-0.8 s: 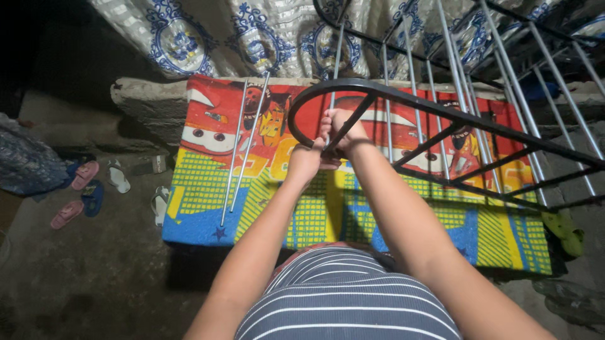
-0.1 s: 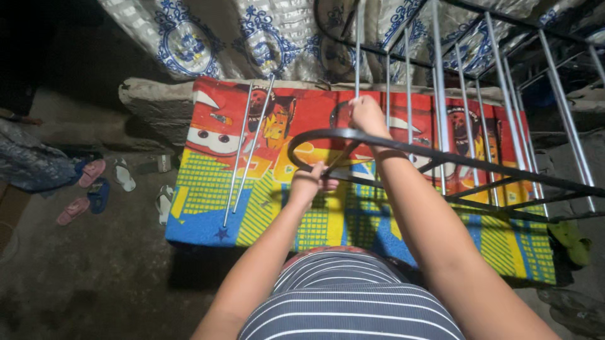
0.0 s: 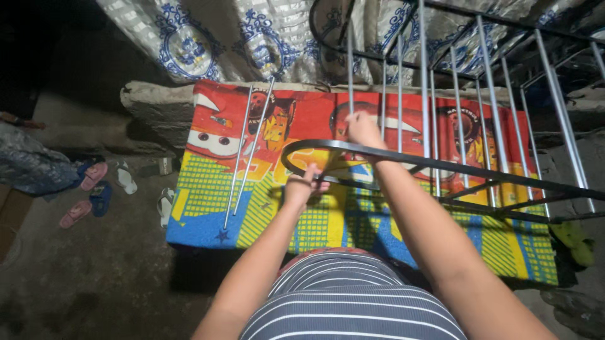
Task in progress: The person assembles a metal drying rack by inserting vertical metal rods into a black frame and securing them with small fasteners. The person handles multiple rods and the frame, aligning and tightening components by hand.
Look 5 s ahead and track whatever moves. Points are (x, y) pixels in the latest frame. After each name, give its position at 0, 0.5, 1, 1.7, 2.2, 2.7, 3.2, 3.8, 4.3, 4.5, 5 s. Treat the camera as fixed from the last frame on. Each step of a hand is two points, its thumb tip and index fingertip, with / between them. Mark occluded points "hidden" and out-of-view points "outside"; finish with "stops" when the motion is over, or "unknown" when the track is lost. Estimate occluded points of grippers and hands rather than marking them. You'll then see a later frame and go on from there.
black metal rack frame with silver rods: (461, 111) (460, 122) (460, 122) (460, 122) (460, 122) (467, 121) (464, 123) (475, 127) stops
silver metal rod: (351, 90) (325, 134) (258, 85) (245, 134) (257, 147) stops
silver metal rod: (423, 74) (423, 74) (423, 74) (423, 74) (423, 74) (411, 90) (404, 91) (404, 59) (323, 40) (286, 49) (253, 138)
left hand: (313, 165)/(320, 174) (289, 189)/(294, 186) (291, 116)/(298, 119) (241, 160)/(234, 149) (254, 149)/(239, 132) (380, 164)/(374, 157) (395, 184)/(385, 177) (389, 146)/(373, 131) (317, 130)/(314, 117) (269, 121)/(270, 111) (233, 181)/(230, 174)
right hand: (349, 114)/(345, 123) (321, 148)/(328, 155) (306, 151)/(307, 144) (320, 202)/(319, 196) (313, 210)/(303, 193) (390, 118)/(411, 105) (395, 105)/(400, 110) (395, 71)/(390, 74) (315, 90)/(316, 95) (313, 95)/(315, 96) (370, 90)/(373, 91)

